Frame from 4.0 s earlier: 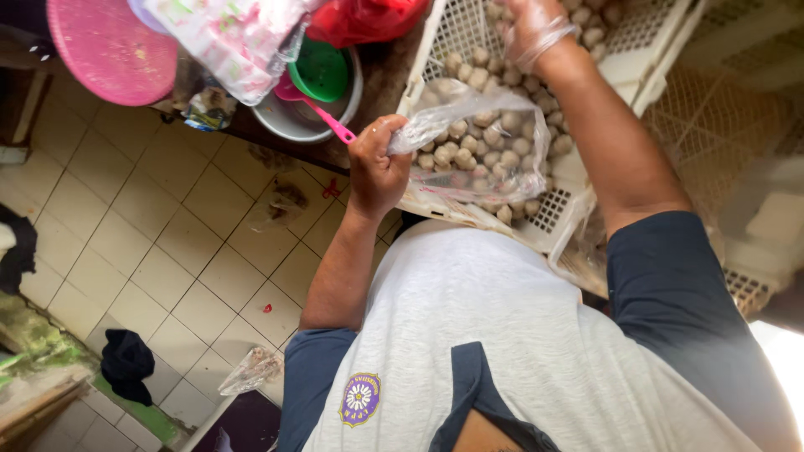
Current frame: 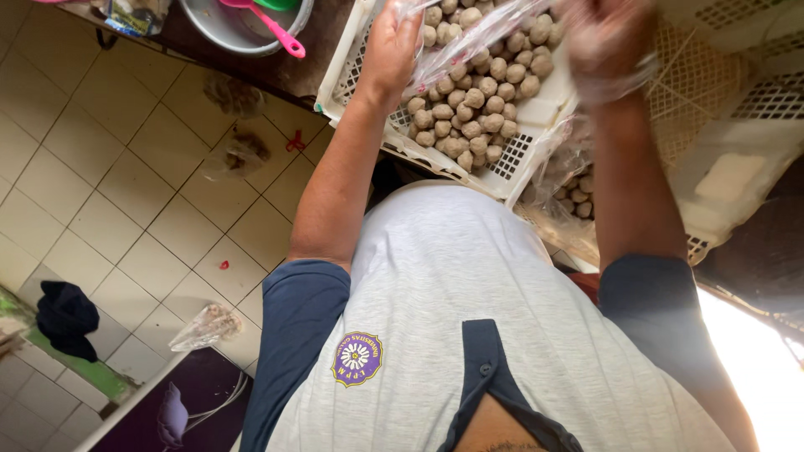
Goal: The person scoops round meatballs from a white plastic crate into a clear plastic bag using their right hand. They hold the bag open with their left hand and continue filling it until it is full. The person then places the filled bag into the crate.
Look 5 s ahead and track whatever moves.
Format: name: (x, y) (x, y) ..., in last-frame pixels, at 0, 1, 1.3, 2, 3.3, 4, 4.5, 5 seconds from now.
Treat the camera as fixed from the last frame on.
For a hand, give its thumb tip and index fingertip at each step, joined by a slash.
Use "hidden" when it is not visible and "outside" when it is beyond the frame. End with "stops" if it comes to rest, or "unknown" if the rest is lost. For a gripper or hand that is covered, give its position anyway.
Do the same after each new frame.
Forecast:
clear plastic bag of meatballs: (467, 28) (479, 7) (474, 18) (474, 7) (476, 18) stops
left hand: (420, 5)/(430, 4) outside/(433, 10) outside/(426, 14) (398, 6)/(425, 9) (403, 3)/(431, 5) (408, 1)/outside (409, 5)/outside (402, 4)/(430, 9)
right hand: (544, 28)/(538, 40) (463, 74)/(456, 68) (454, 82)/(451, 77) (454, 48)/(452, 11) (452, 105)/(450, 111) (469, 100)/(456, 105) (448, 103)/(439, 103) (423, 92)/(419, 85)

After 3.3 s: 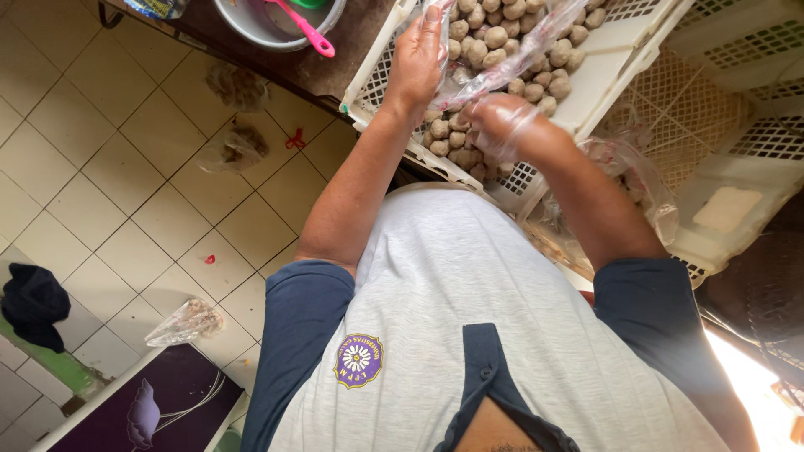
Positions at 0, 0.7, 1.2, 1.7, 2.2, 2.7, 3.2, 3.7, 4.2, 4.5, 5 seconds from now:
clear plastic bag of meatballs: (500, 35) (501, 33) (499, 41) (500, 36) (484, 44) (495, 48) (499, 29) (495, 36) (497, 33) (502, 26) (486, 34)
left hand: (432, 13)/(456, 18) (436, 12)/(462, 7) (436, 15)/(457, 9) (430, 14)/(456, 22) (435, 15)/(459, 20) (437, 20)/(452, 35) (434, 16)/(457, 10) (428, 19)/(451, 16) (417, 17)/(442, 18) (419, 16)/(442, 9) (424, 12)/(448, 10)
right hand: (468, 118)/(464, 123) (486, 114)/(473, 118) (465, 115)/(456, 114) (438, 102)/(434, 95) (493, 59)/(491, 22) (412, 109)/(408, 99) (497, 59)/(488, 53) (476, 120)/(467, 111) (441, 128)/(433, 121) (439, 123)/(439, 123) (537, 23)/outside

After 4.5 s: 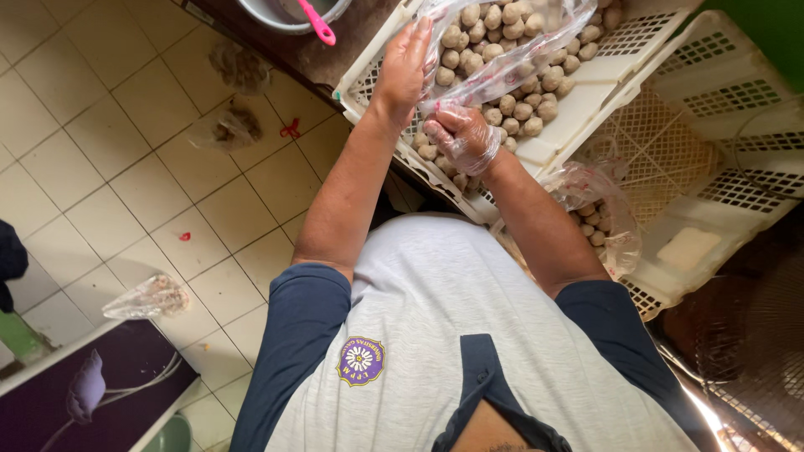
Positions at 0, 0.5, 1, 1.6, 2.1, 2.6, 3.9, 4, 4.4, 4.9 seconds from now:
clear plastic bag of meatballs: (500, 44) (484, 49) (476, 70) (459, 76) (460, 79) (463, 56) (471, 52) (468, 51) (460, 56) (458, 58)
left hand: (423, 21)/(446, 19) (428, 19)/(451, 20) (403, 23)/(428, 31) (388, 34)/(410, 52) (386, 41)/(402, 61) (415, 7)/(441, 18) (416, 11)/(427, 37) (410, 19)/(428, 39) (396, 28)/(419, 17) (381, 14)/(406, 19)
right hand: (429, 127)/(429, 127) (532, 45)/(558, 13) (483, 117)/(497, 119) (539, 76)/(558, 62) (451, 154)/(453, 151) (439, 39)/(432, 19) (504, 129)/(496, 107) (493, 119)/(492, 101) (460, 92)/(474, 90) (508, 78)/(513, 36)

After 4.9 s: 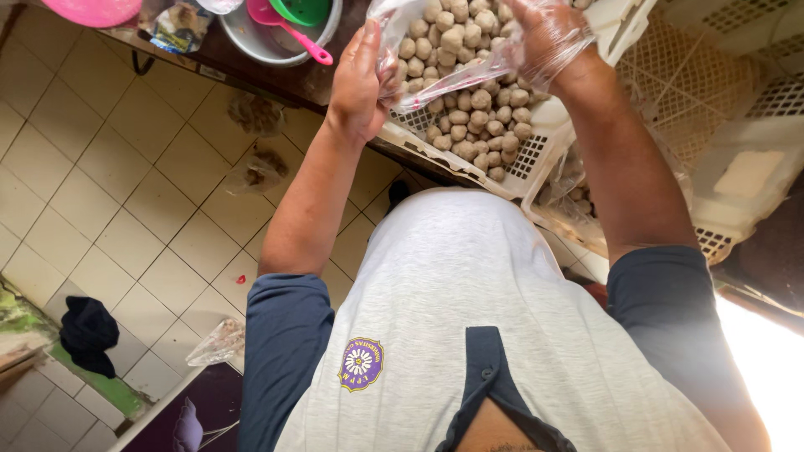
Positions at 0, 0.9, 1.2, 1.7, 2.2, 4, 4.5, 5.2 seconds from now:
clear plastic bag of meatballs: (452, 45) (467, 54) (463, 55) (465, 59) (463, 56) (455, 51) (461, 49) (453, 52)
left hand: (371, 25)/(395, 23) (388, 36)/(412, 42) (387, 36)/(414, 23) (384, 37)/(403, 37) (387, 37)/(410, 31) (378, 42)/(402, 34) (377, 42)/(401, 26) (376, 41)/(398, 16)
right hand: (507, 50)/(502, 9) (542, 96)/(541, 89) (494, 81)/(485, 78) (562, 68)/(569, 59) (519, 103)/(517, 82) (550, 28)/(561, 10) outside (555, 45)/(557, 33)

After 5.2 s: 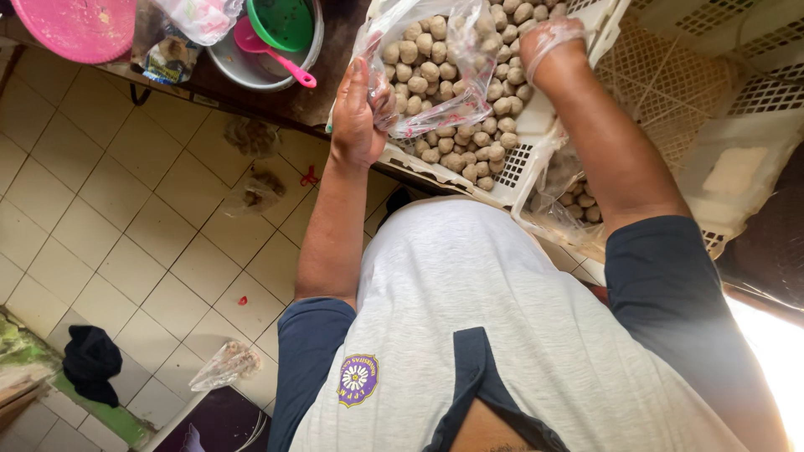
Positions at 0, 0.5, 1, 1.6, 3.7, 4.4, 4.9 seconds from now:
left hand: (358, 62)/(379, 37) (370, 63)/(391, 43) (358, 64)/(381, 40) (350, 67)/(370, 43) (375, 66)/(397, 54) (372, 72)/(393, 58) (370, 72)/(392, 51)
right hand: (535, 56)/(537, 45) (529, 60)/(523, 41) (530, 26)/(530, 3) (514, 46)/(508, 28) unknown

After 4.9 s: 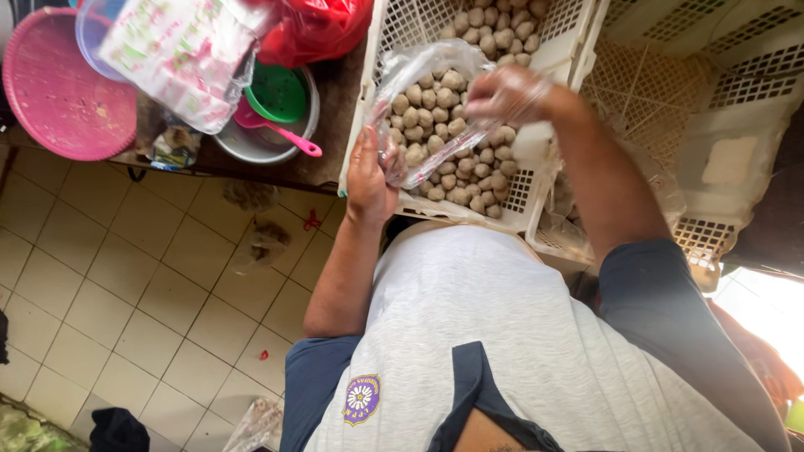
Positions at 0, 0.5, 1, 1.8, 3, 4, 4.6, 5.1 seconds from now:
left hand: (368, 130)/(385, 106) (365, 127)/(384, 104) (369, 126)/(387, 102) (358, 135)/(376, 110) (366, 133)/(384, 108) (367, 132)/(391, 122) (367, 131)/(390, 111) (368, 129)/(390, 109)
right hand: (473, 96)/(474, 101) (499, 40)/(489, 26) (447, 123)/(435, 103) (513, 23)/outside (490, 9)/outside (447, 2)/outside outside (456, 70)/(443, 59)

